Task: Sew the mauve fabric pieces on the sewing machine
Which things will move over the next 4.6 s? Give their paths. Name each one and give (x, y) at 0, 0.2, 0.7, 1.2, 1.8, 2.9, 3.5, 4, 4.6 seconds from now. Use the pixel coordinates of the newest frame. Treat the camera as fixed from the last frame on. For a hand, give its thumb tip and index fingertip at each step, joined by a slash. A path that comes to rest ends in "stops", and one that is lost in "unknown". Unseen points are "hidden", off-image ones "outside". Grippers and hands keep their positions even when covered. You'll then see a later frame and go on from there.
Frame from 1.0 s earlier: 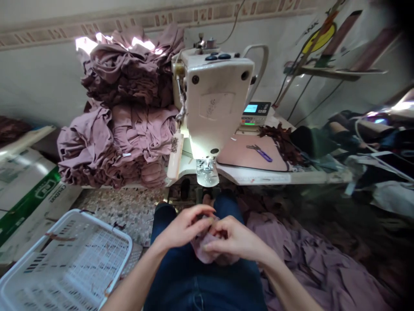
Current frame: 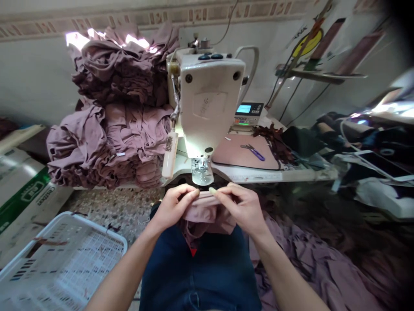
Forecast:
mauve fabric piece: (206, 214) (206, 207) (206, 218) (208, 202) (206, 191) (265, 240) hidden hidden hidden
mauve fabric piece: hidden hidden hidden hidden hidden (72, 135) (192, 230) (215, 233) (203, 216)
left hand: (197, 193)/(198, 201) (199, 182)/(193, 193) (197, 202)/(203, 201) (197, 178)/(189, 186) (193, 167)/(188, 172) (67, 146)/(61, 147) (191, 216)/(191, 210) (204, 218)/(201, 225) (194, 194)/(198, 204)
right hand: (214, 192)/(215, 200) (215, 182)/(214, 189) (214, 197)/(215, 207) (216, 176)/(216, 184) (221, 177)/(223, 186) (272, 200)/(275, 203) (190, 228)/(195, 237) (211, 216)/(212, 225) (215, 196)/(214, 206)

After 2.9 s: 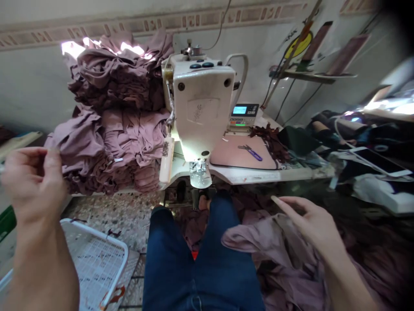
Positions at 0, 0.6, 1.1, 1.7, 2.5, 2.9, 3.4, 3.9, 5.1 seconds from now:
mauve fabric piece: (68, 143) (192, 233) (215, 235) (202, 218) (207, 196) (202, 198) (192, 190) (206, 236) (205, 208)
left hand: (64, 154)/(57, 156) (191, 219)/(190, 212) (203, 221)/(200, 228) (193, 197)/(196, 207) (198, 169)/(187, 173) (190, 174)/(183, 178) (182, 173)/(177, 180) (197, 214)/(198, 212) (194, 187)/(193, 194)
right hand: (270, 200)/(273, 203) (190, 231)/(195, 240) (210, 219)/(212, 227) (214, 198)/(213, 208) (216, 170)/(217, 179) (218, 180)/(217, 189) (193, 197)/(190, 197) (204, 226)/(208, 238) (217, 184)/(217, 192)

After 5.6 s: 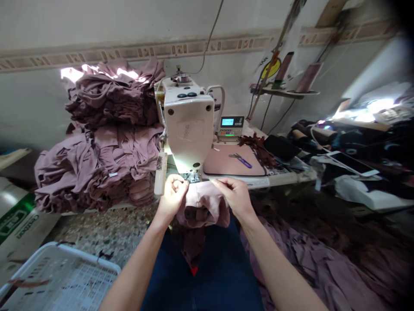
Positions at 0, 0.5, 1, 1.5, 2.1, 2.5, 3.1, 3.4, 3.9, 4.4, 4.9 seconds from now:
mauve fabric piece: (202, 204) (199, 212) (209, 206) (258, 251) hidden hidden hidden hidden hidden hidden hidden
mauve fabric piece: hidden hidden (74, 167) (106, 197) (198, 235) (205, 245) (200, 228) (200, 217) (198, 206) (199, 204) (186, 204)
left hand: (190, 181)/(182, 183) (170, 189)/(171, 189) (82, 177)/(77, 178) (124, 191)/(107, 185) (193, 242)/(188, 249) (200, 230)/(198, 226) (188, 214)/(194, 219) (189, 198)/(187, 209) (187, 183)/(180, 187) (188, 179)/(180, 186) (177, 191)/(173, 200)
right hand: (213, 181)/(213, 186) (220, 212)/(225, 222) (233, 210)/(234, 220) (243, 214)/(247, 223) (195, 247)/(194, 239) (208, 229)/(211, 236) (210, 212)/(209, 221) (208, 198)/(210, 206) (207, 182)/(209, 192) (208, 181)/(209, 187) (184, 214)/(184, 216)

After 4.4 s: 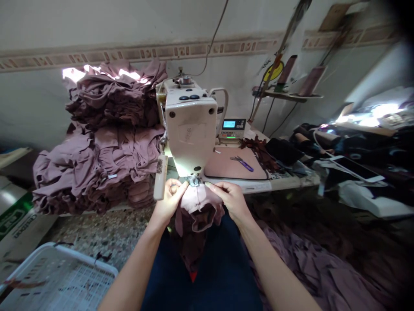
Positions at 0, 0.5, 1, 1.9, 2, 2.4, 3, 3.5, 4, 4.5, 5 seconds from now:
mauve fabric piece: (199, 209) (186, 209) (203, 237) (201, 232) (201, 225) (200, 223) (200, 225) (202, 229) (199, 215) (202, 207) (208, 218)
left hand: (188, 183)/(180, 189) (177, 195)/(173, 203) (188, 222)/(184, 224) (190, 210)/(194, 217) (191, 205)/(191, 213) (192, 200)/(185, 201) (190, 200)/(187, 207) (191, 210)/(193, 206) (190, 193)/(182, 200) (189, 183)/(180, 188) (173, 207)/(174, 207)
right hand: (209, 185)/(210, 191) (184, 219)/(183, 220) (202, 237)/(216, 251) (209, 209)/(209, 217) (210, 203)/(209, 210) (210, 197)/(212, 206) (208, 196)/(209, 205) (211, 203)/(211, 211) (209, 190)/(209, 199) (211, 184)/(211, 191) (234, 210)/(233, 221)

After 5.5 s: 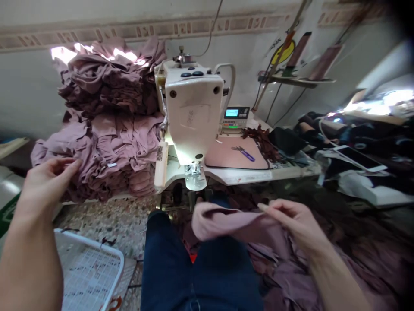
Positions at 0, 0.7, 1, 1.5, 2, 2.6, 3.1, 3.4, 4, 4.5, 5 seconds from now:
mauve fabric piece: (71, 151) (95, 172) (171, 239) (211, 246) (204, 225) (200, 207) (203, 195) (200, 195) (189, 192) (205, 243) (204, 227)
left hand: (79, 167)/(76, 164) (112, 172)/(105, 167) (176, 206)/(177, 204) (202, 231)/(195, 235) (192, 208)/(196, 213) (190, 184)/(182, 192) (193, 171)/(183, 174) (187, 173)/(181, 178) (178, 179)/(173, 188) (197, 226)/(197, 218) (196, 211)/(199, 206)
right hand: (264, 206)/(266, 212) (184, 247)/(189, 252) (171, 236)/(173, 236) (206, 226)/(209, 233) (211, 207)/(214, 217) (208, 181)/(210, 189) (211, 171)/(211, 178) (213, 176)/(212, 183) (183, 197)/(182, 208) (194, 233)/(209, 245) (212, 208)/(215, 219)

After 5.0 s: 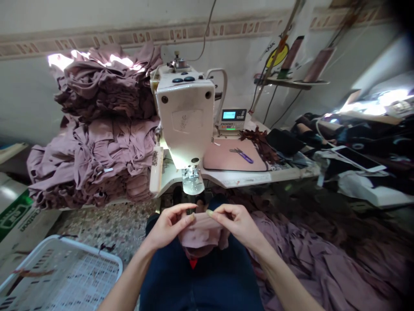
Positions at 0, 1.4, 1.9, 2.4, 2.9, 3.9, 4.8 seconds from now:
mauve fabric piece: (202, 233) (200, 200) (209, 207) (208, 209) (263, 243) hidden hidden
mauve fabric piece: hidden hidden hidden hidden (55, 177) (181, 239) (208, 248)
left hand: (193, 217)/(197, 211) (190, 174)/(181, 176) (178, 218)/(176, 229) unknown
right hand: (210, 213)/(213, 225) (213, 173)/(211, 178) (229, 198)/(230, 213) (227, 211)/(231, 219) (263, 225)/(263, 225) (181, 242)/(185, 245) (210, 247)/(214, 249)

